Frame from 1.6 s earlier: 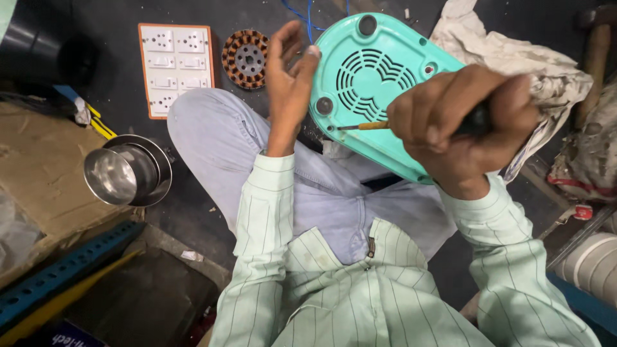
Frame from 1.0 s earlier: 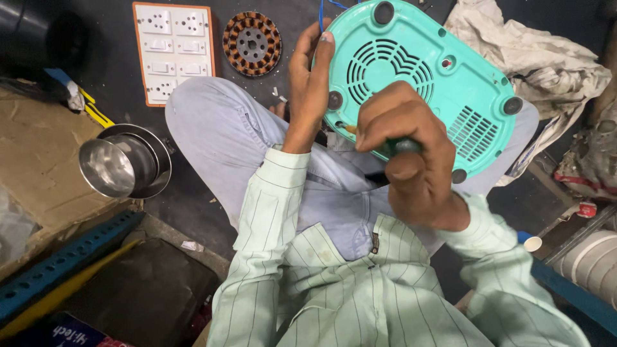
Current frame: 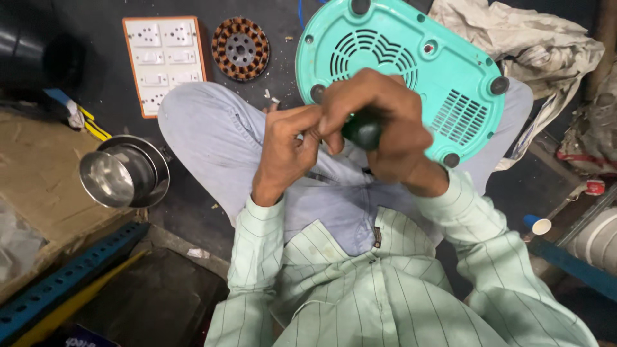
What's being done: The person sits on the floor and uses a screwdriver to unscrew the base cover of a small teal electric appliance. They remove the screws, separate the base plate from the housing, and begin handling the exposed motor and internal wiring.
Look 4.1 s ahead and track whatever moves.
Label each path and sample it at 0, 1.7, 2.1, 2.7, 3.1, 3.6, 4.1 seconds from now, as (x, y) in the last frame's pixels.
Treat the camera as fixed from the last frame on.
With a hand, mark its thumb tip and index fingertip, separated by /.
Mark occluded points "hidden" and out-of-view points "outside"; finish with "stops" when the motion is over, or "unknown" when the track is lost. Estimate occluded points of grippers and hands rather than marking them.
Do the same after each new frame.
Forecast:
teal electric appliance: (402, 79) (402, 79) (402, 79) (405, 93) (404, 100) (407, 102) (400, 100)
green-handled screwdriver: (355, 125) (331, 120) (436, 94) (457, 8) (483, 69) (477, 57) (475, 62)
left hand: (318, 126)/(321, 120) (308, 118)/(302, 110) (326, 123)/(314, 95) (363, 43)/outside (346, 66)/(330, 27) (345, 67)/(332, 32) (333, 67)/(319, 33)
right hand: (410, 139)/(330, 122) (359, 138)/(307, 115) (524, 121)/(460, 99) (524, 3)/(491, 12) (532, 109)/(487, 63) (540, 64)/(442, 70) (489, 108)/(471, 70)

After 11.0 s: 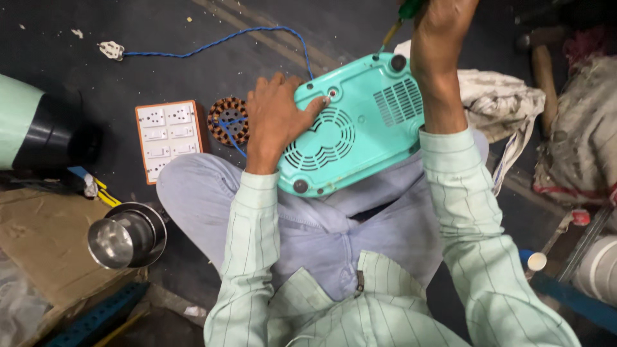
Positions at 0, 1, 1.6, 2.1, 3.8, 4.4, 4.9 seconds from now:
teal electric appliance: (349, 123) (343, 171) (324, 136) (323, 153) (330, 118) (335, 127) (327, 127)
green-handled screwdriver: (405, 14) (476, 141) (522, 151) (511, 164) (446, 20) (477, 62) (463, 53)
left hand: (325, 102)/(301, 86) (317, 162)/(307, 128) (288, 132)/(272, 110) (283, 152)/(271, 126) (296, 120)/(275, 105) (302, 119)/(292, 97) (298, 110)/(289, 92)
right hand: outside (609, 157)/(501, 167) outside/(551, 168) outside/(544, 185) outside (577, 32)/(488, 40) (535, 14)/(479, 23)

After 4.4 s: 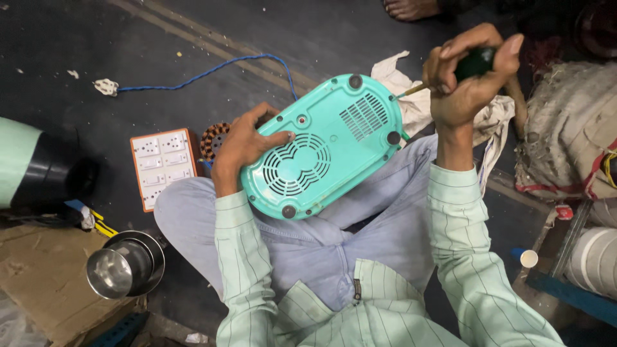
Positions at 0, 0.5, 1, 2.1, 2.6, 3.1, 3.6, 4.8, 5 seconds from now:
green-handled screwdriver: (443, 78) (429, 71) (428, 73) (445, 75) (443, 88) (438, 86) (440, 85) (437, 83) (435, 82)
right hand: (523, 48)/(451, 58) (485, 35)/(440, 44) (473, 37)/(430, 71) (451, 62)/(477, 32) (440, 83)/(474, 52) (421, 77)/(466, 43) (430, 81)/(457, 43) (454, 83)/(469, 37) (464, 75)/(466, 32)

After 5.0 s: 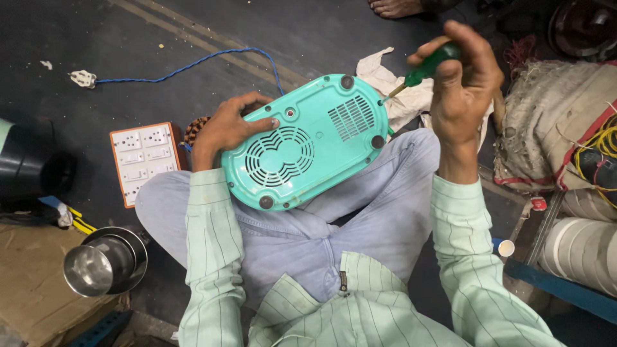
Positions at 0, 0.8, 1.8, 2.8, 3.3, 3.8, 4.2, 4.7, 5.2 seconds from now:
green-handled screwdriver: (417, 75) (421, 72) (423, 74) (467, 98) (433, 161) (409, 158) (421, 161) (432, 161) (418, 156)
right hand: (444, 69)/(447, 27) (484, 58)/(434, 43) (488, 58)/(450, 32) (564, 95)/(510, 67) (514, 161)/(455, 154) (424, 176)/(423, 149) (485, 172)/(424, 158) (506, 145)/(444, 169) (496, 148)/(437, 165)

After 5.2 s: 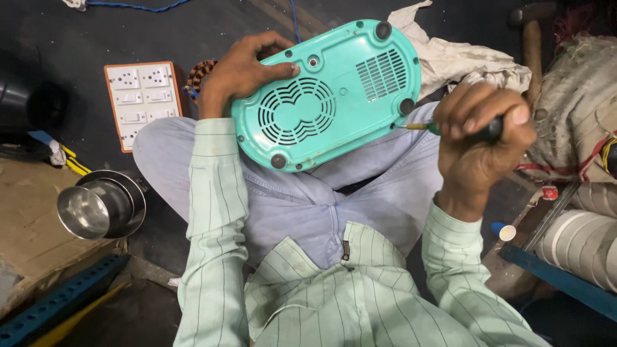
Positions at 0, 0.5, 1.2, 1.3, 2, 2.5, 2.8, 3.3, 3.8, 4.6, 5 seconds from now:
green-handled screwdriver: (445, 128) (449, 129) (454, 129) (452, 127) (454, 123) (456, 125) (458, 115) (465, 109) (427, 113) stops
left hand: (296, 73)/(292, 51) (294, 74)/(290, 52) (293, 74)/(289, 52) (293, 73)/(289, 51) (293, 73)/(289, 51) (293, 72)/(288, 50) (291, 71)/(286, 49) (239, 97)/(220, 75) (236, 108)/(221, 83) (261, 93)/(242, 72) (255, 90)/(240, 73)
right hand: (540, 128)/(465, 140) (528, 144)/(473, 127) (552, 142)/(495, 114) (544, 143)/(488, 113) (556, 136)/(500, 102) (558, 138)/(504, 101) (546, 131)/(495, 96) (431, 104)/(449, 88) (397, 114)/(410, 90) (399, 108)/(407, 94) (402, 106)/(408, 94)

